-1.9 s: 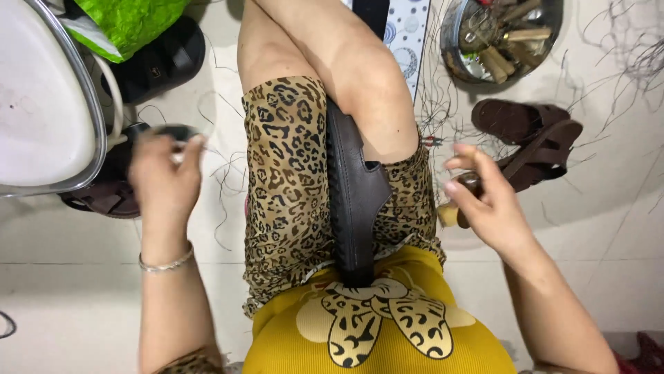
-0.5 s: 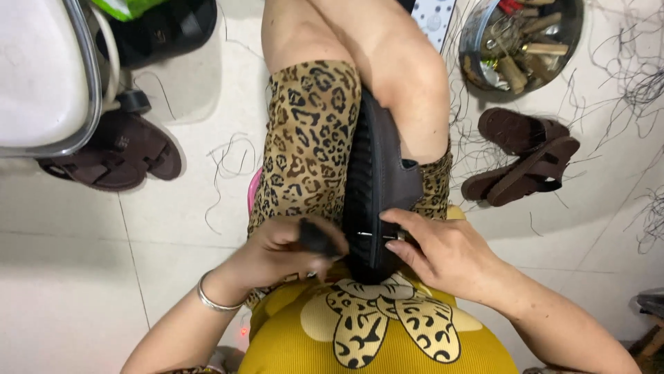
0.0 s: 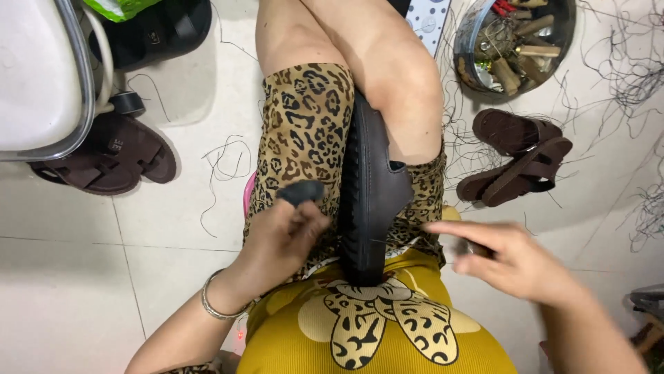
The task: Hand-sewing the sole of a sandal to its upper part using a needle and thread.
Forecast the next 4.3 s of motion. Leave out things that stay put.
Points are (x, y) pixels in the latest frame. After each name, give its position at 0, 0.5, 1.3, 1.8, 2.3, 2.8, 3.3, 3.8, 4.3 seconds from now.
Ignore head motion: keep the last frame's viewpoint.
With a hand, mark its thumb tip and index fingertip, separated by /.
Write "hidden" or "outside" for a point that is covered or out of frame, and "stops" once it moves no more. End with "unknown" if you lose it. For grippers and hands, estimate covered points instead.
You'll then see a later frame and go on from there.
wooden-handled sewing awl: (469, 246) (441, 251) (622, 211) (446, 271) (485, 189) (410, 231) (411, 232) (397, 229) (465, 240)
thin dark sewing thread: (389, 235) (383, 234) (516, 192) (384, 247) (410, 209) (368, 231) (369, 228) (350, 228) (383, 233)
left hand: (325, 220)/(324, 221) (340, 229)/(345, 197) (304, 272)/(286, 282) (292, 113)/(309, 107) (176, 112)/(149, 107) (354, 259)/(347, 190) (359, 255)/(352, 185) (320, 252)/(326, 241) (317, 222)/(313, 224)
right hand: (457, 260)/(435, 231) (411, 260)/(406, 261) (655, 164)/(646, 163) (409, 274)/(400, 273) (465, 198)/(473, 156) (418, 251)/(382, 228) (416, 254)/(384, 218) (388, 230)/(378, 206) (453, 255)/(430, 223)

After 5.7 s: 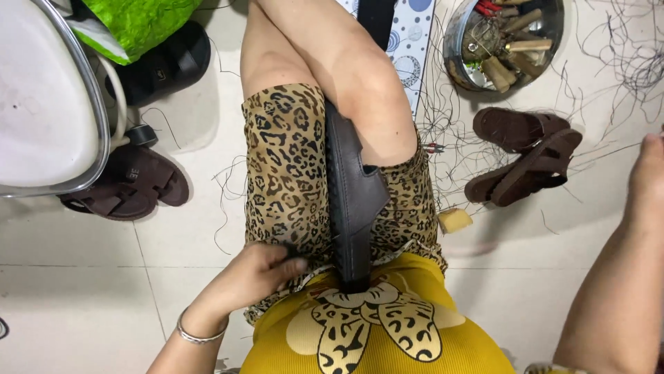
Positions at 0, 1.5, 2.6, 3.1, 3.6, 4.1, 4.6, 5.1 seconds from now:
dark brown slide sandal with black sole: (354, 194) (361, 192) (367, 188) (360, 188) (353, 184) (358, 201) stops
wooden-handled sewing awl: hidden (402, 230) (428, 235) (429, 230) (401, 238) (633, 184) (450, 281) (493, 191)
thin dark sewing thread: (498, 187) (362, 232) (379, 232) (373, 224) (377, 239) (490, 191) (381, 265) (411, 221)
left hand: (304, 265)/(288, 284) (349, 261)/(333, 188) (364, 269)/(334, 228) (371, 256)/(330, 196) (369, 260)/(332, 205) (338, 279)/(317, 263) (271, 168)/(287, 177) (191, 148)/(177, 154)
right hand: (642, 134)/(652, 122) (411, 249)/(372, 224) (419, 247)/(408, 240) (396, 242)/(394, 250) (389, 222)/(391, 223) (636, 150)/(648, 138) (411, 286)/(412, 285) (466, 196)/(473, 154)

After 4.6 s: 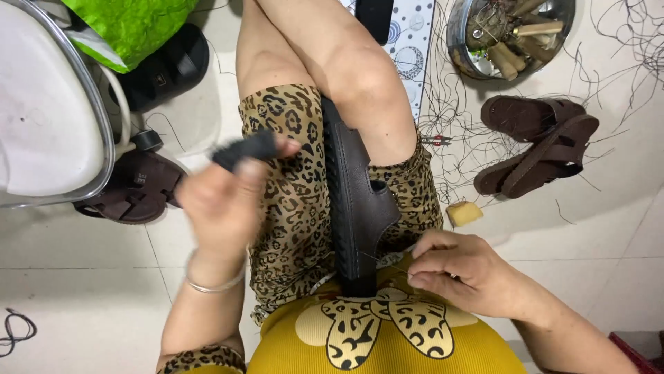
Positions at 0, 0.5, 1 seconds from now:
wooden-handled sewing awl: (451, 275) (496, 182) (401, 231)
thin dark sewing thread: (379, 259) (412, 214) (359, 233)
left hand: (263, 160)/(281, 169) (188, 143)/(174, 149) (346, 269)/(329, 173)
right hand: (411, 280)/(412, 279) (469, 188)/(476, 144) (406, 250)/(370, 229)

